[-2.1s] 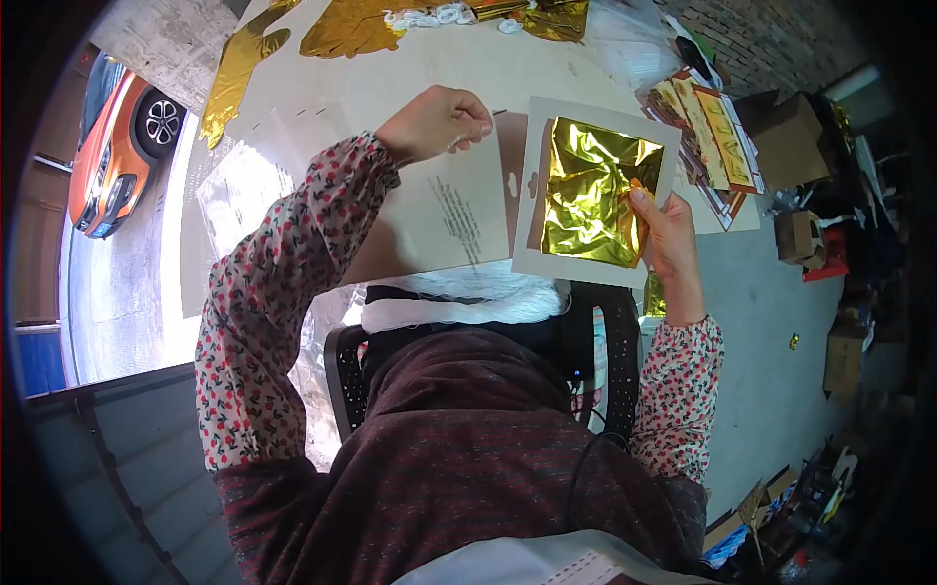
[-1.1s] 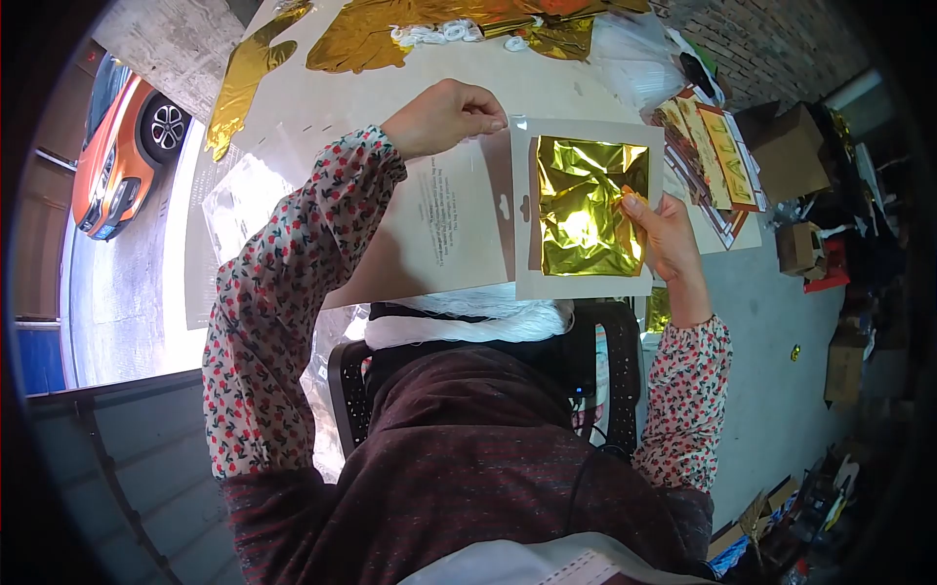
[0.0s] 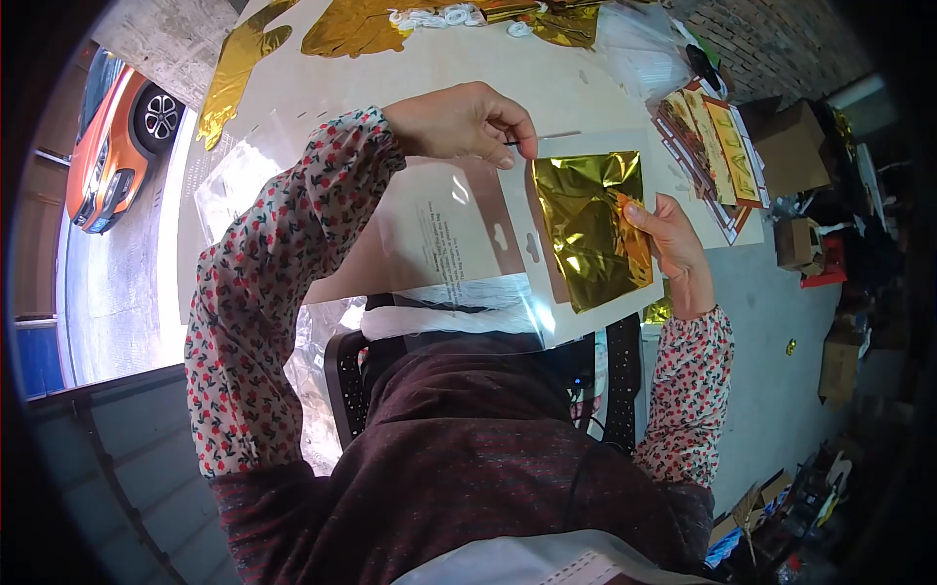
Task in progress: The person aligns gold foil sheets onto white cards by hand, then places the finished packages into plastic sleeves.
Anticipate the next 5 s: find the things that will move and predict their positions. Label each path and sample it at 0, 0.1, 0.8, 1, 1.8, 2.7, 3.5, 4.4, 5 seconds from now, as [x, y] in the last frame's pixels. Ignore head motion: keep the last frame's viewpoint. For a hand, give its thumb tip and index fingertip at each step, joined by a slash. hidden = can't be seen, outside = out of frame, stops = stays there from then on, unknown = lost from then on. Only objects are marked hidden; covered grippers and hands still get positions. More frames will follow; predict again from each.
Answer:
white card with folded gold foil: [591, 230] [596, 232] [584, 220] [579, 225] [571, 217] [568, 205] [563, 197] [551, 199] [541, 204]
clear plastic sleeve with printed warning: [444, 256] [451, 256] [442, 254] [434, 272] [444, 270] [447, 259] [445, 256] [443, 242] [434, 220]
left hand: [511, 165]/[528, 159] [518, 166]/[533, 159] [505, 157]/[507, 154] [488, 185]/[490, 183] [475, 194]/[482, 194] [507, 240]/[507, 228] [505, 255]/[512, 248] [516, 258]/[526, 251] [502, 267]/[495, 154]
right hand: [627, 206]/[616, 199] [630, 208]/[619, 200] [617, 201]/[607, 197] [607, 204]/[596, 201] [591, 196]/[586, 190] [592, 182]/[589, 182] [586, 178]/[585, 179] [576, 180]/[575, 182] [563, 185]/[558, 181]

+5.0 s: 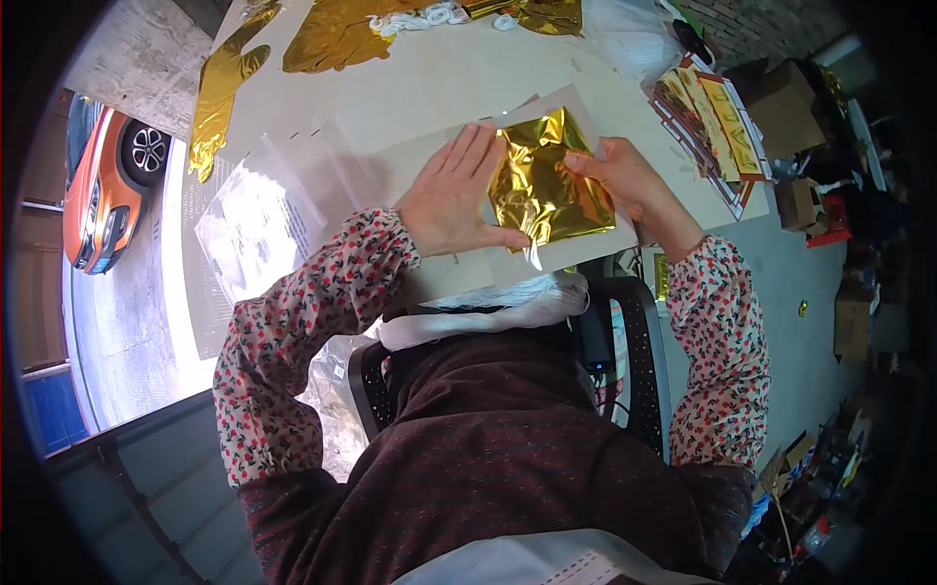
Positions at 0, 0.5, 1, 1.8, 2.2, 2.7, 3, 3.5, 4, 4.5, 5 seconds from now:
white card with folded gold foil: [546, 178] [532, 171] [559, 145] [551, 136] [525, 132] [515, 142] [524, 142] [516, 139] [529, 120] [540, 158] [559, 180]
clear plastic sleeve with printed warning: [447, 205] [465, 190] [517, 130] [520, 123] [511, 124] [504, 134] [510, 135] [506, 132] [521, 117] [537, 158] [555, 183]
left hand: [517, 241]/[496, 136] [540, 211]/[515, 112] [505, 221]/[501, 192] [551, 203]/[540, 175] [535, 197]/[523, 171] [512, 205]/[516, 181] [455, 173]/[473, 148] [485, 176]/[486, 153] [546, 199]/[540, 169] [537, 226]/[528, 203] [537, 245]/[531, 225]
right hand: [564, 157]/[560, 155] [545, 149]/[539, 150] [605, 150]/[595, 140] [593, 155]/[580, 145] [565, 152]/[555, 158] [570, 175]/[561, 180] [573, 172]/[564, 177] [571, 166]/[560, 170] [580, 158]/[576, 168] [643, 196]/[631, 198] [584, 92]/[575, 106]

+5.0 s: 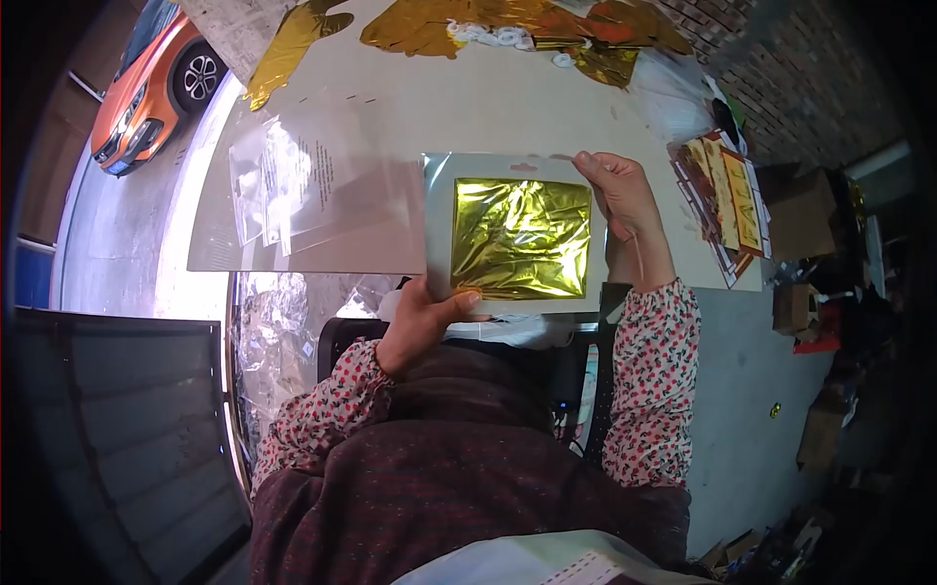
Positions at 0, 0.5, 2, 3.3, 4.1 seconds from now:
white card with folded gold foil: [521, 237] [511, 201] [500, 182] [511, 186] [513, 183]
clear plastic sleeve with printed warning: [517, 238] [509, 207] [500, 188] [512, 191] [513, 189]
left hand: [476, 296]/[480, 273] [445, 280]/[452, 278] [457, 254]/[462, 200] [462, 236]/[472, 204] [467, 236]/[480, 203]
right hand: [579, 152]/[567, 163] [548, 129]/[555, 139] [500, 251]/[488, 228] [498, 284]/[498, 244] [520, 251]/[531, 217]

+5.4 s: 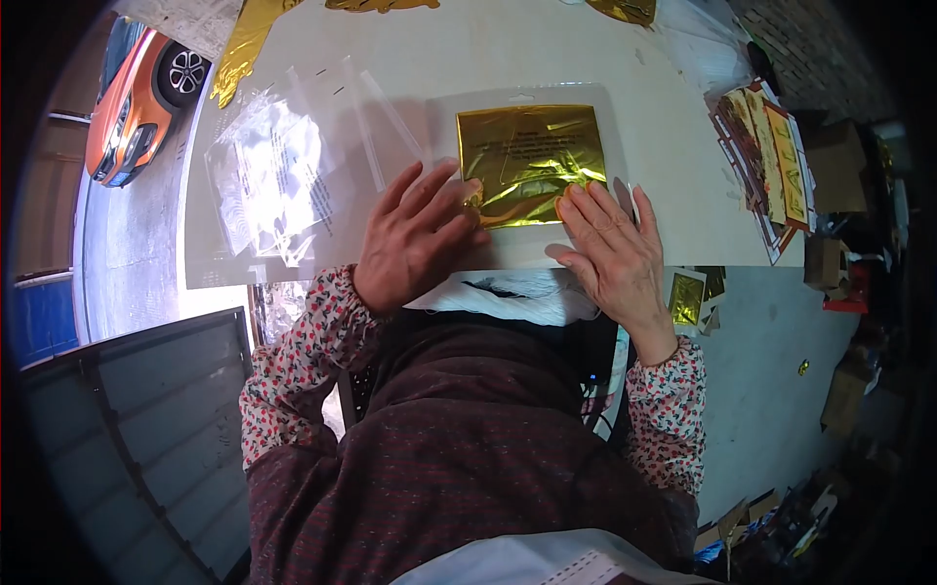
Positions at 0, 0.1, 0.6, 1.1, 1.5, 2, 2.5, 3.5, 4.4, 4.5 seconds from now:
white card with folded gold foil: [531, 164] [531, 165] [536, 168] [555, 176] [571, 166] [546, 167] [538, 165] [555, 192] stops
clear plastic sleeve with printed warning: [531, 171] [531, 172] [536, 175] [554, 181] [570, 171] [545, 170] [537, 170] [560, 201] stops
thin clear straw: hidden hidden hidden hidden hidden hidden hidden [636, 264] [644, 213] [646, 212]
left hand: [477, 240]/[466, 218] [474, 235]/[473, 213] [402, 217]/[372, 152] [536, 239]/[550, 149] [544, 234]/[551, 141] [537, 233]/[522, 140] [541, 235]/[520, 136] [582, 258]/[574, 228] stops
right hand: [556, 256]/[564, 203] [557, 258]/[564, 203] [561, 263]/[570, 207] [585, 266]/[587, 213] [602, 263]/[622, 201] [682, 69]/[688, 72] [710, 96]/[709, 95] [661, 298]/[665, 284] [655, 224]/[667, 213] [649, 225]/[660, 211]

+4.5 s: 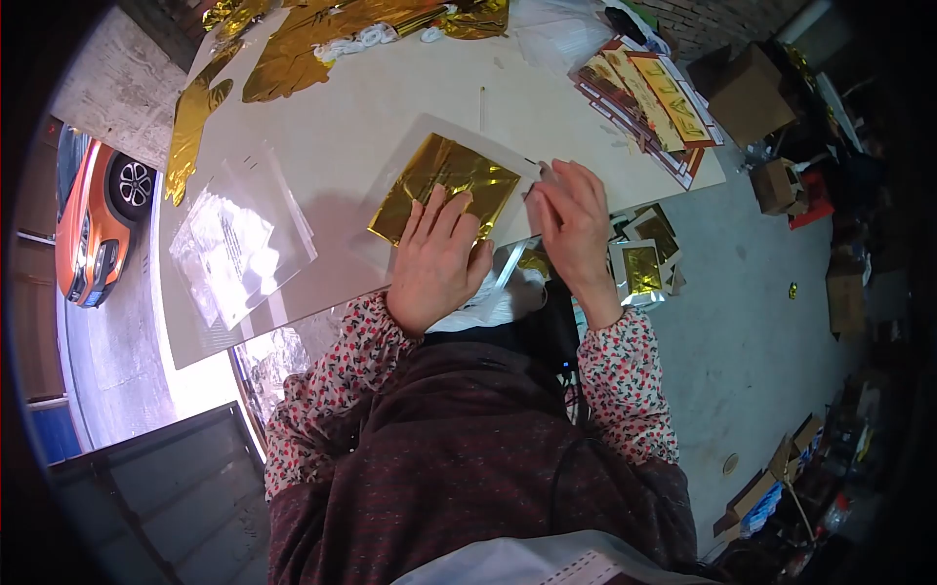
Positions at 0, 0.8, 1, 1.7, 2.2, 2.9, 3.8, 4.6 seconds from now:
white card with folded gold foil: [445, 193] [423, 197] [415, 203] [440, 199] [452, 215] [444, 216] [438, 207] [432, 206]
clear plastic sleeve with printed warning: [449, 199] [428, 202] [417, 208] [442, 206] [453, 221] [445, 223] [444, 217] [437, 219]
thin clear straw: [531, 187] [494, 200] hidden hidden hidden hidden hidden hidden
left hand: [485, 245]/[470, 225] [467, 245]/[452, 225] [468, 255]/[451, 231] [447, 252]/[395, 190] [455, 268]/[404, 202] [460, 272]/[421, 204] [442, 277]/[417, 206] [453, 240]/[416, 174]
right hand: [539, 197]/[543, 182] [502, 203]/[514, 164] [455, 189]/[443, 150] [540, 149]/[536, 129] [514, 248]/[498, 245] [482, 261]/[484, 226] [521, 231]/[513, 208] [470, 204]/[473, 162]

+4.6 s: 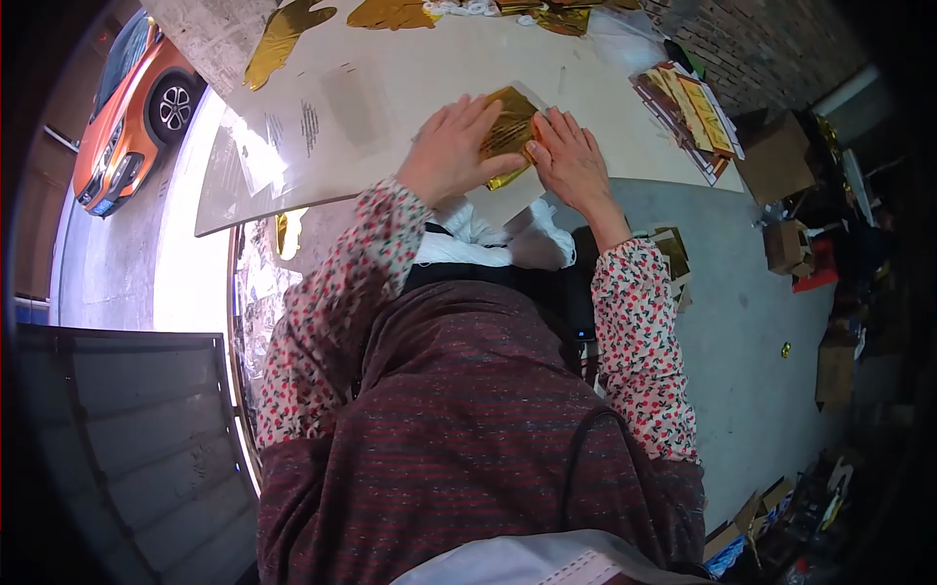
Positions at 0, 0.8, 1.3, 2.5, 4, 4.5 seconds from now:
white card with folded gold foil: [501, 137] [498, 123] [484, 119] [484, 92] [489, 84] [485, 82]
clear plastic sleeve with printed warning: [502, 149] [500, 136] [489, 130] [488, 107] stops
left hand: [516, 164]/[496, 104] [493, 175]/[483, 106] [477, 182]/[469, 111] [494, 170]/[503, 134] [489, 171]/[494, 125] [494, 172]/[490, 124]
right hand: [532, 146]/[541, 115] [574, 123]/[571, 111] [530, 77]/[521, 79] [607, 80]/[606, 72] [571, 159]/[569, 151] [585, 153]/[582, 140]

